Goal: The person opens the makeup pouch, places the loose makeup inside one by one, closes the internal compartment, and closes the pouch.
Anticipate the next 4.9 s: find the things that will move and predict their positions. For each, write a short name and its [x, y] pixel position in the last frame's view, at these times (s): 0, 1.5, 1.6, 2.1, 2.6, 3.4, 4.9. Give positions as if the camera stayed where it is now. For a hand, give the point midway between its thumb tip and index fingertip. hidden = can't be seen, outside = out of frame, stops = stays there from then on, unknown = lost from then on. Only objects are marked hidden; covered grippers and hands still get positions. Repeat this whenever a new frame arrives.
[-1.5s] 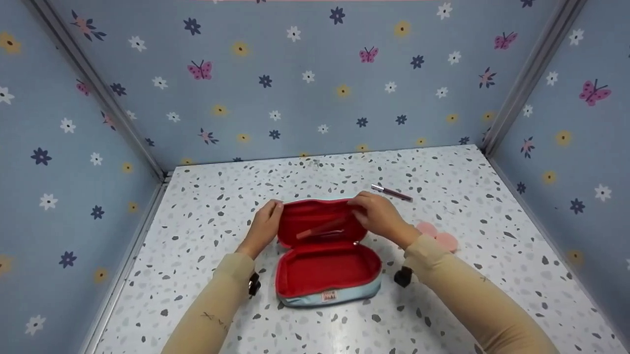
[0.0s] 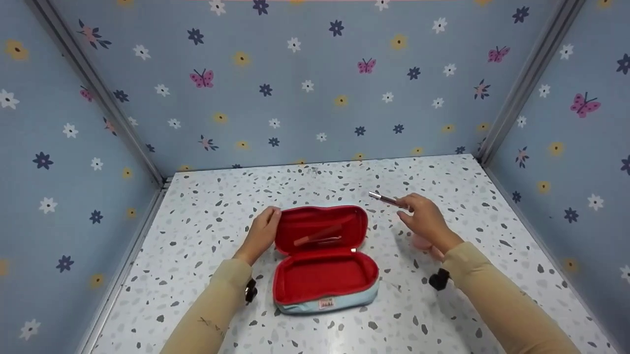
dark makeup pencil with silver cap: [389, 201] [389, 199] [388, 200] [384, 205] [383, 206] [384, 204] [367, 200]

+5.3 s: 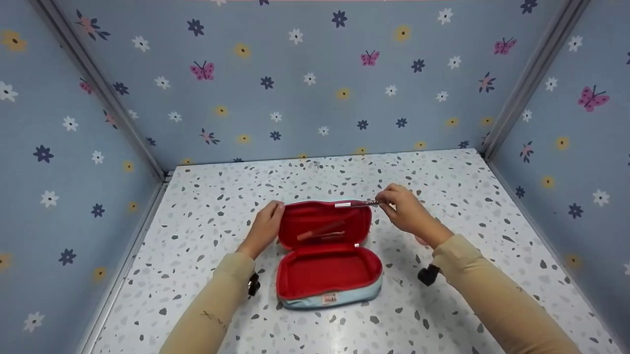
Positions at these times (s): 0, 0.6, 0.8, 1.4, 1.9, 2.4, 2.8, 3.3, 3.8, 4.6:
dark makeup pencil with silver cap: [360, 204] [352, 208] [345, 211] [330, 218] [322, 224] [321, 229] stops
right hand: [370, 199] [358, 199] [352, 201] [336, 208] [330, 212] [331, 216] [331, 219] [338, 213] [353, 211] [367, 215]

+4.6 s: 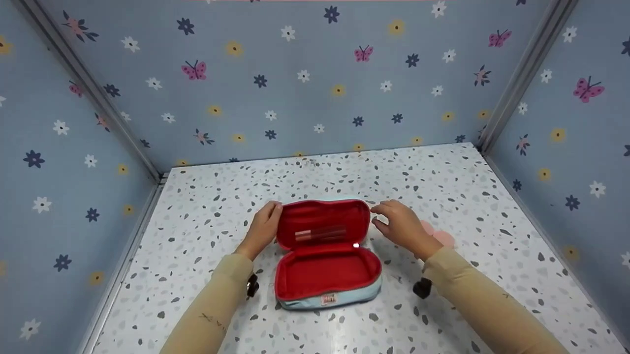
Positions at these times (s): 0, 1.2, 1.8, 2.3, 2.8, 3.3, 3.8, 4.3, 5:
round pink makeup jar: [423, 230] [423, 230] [423, 230] [423, 230] [421, 229] [416, 229] [407, 229] [398, 231] [383, 232]
right hand: [364, 212] [394, 216] [407, 220] [412, 222] [411, 221] [405, 221] [397, 223] [386, 224] [372, 228]

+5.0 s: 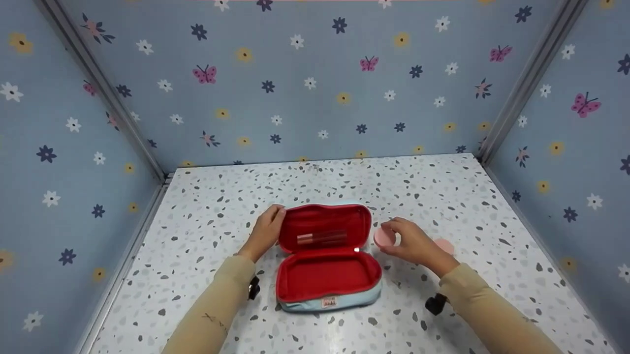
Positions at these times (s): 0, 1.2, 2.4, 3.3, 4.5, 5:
round pink makeup jar: [384, 237] [354, 250] [320, 266] [310, 275] stops
right hand: [373, 233] [344, 246] [309, 264] [300, 273] [321, 260] [338, 248]

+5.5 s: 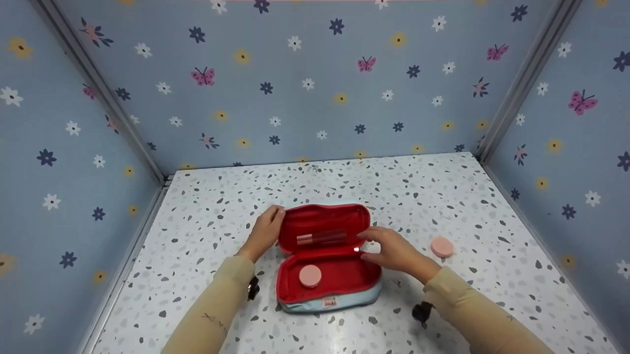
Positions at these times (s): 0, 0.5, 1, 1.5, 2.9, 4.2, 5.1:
round pink makeup jar: [442, 248] [442, 248] [442, 248] hidden [441, 246] [429, 244] [411, 244]
right hand: [352, 241] [367, 237] [378, 233] [394, 231] [426, 241] [415, 237] [397, 239]

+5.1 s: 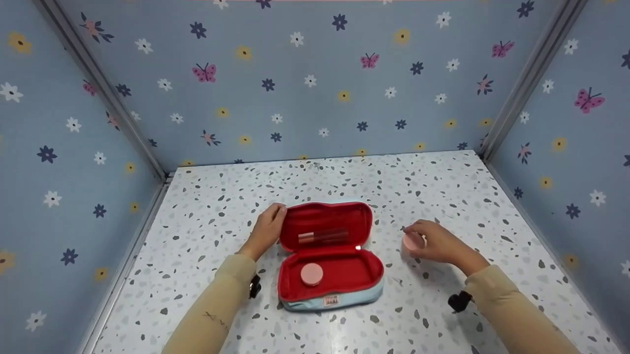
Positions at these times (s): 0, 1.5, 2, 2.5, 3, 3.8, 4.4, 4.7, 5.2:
round pink makeup jar: [413, 243] [371, 252] [360, 257] [349, 262] [344, 267] stops
right hand: [400, 237] [358, 248] [346, 254] [336, 259] [330, 264] [328, 269] [332, 265] [339, 255] [348, 235]

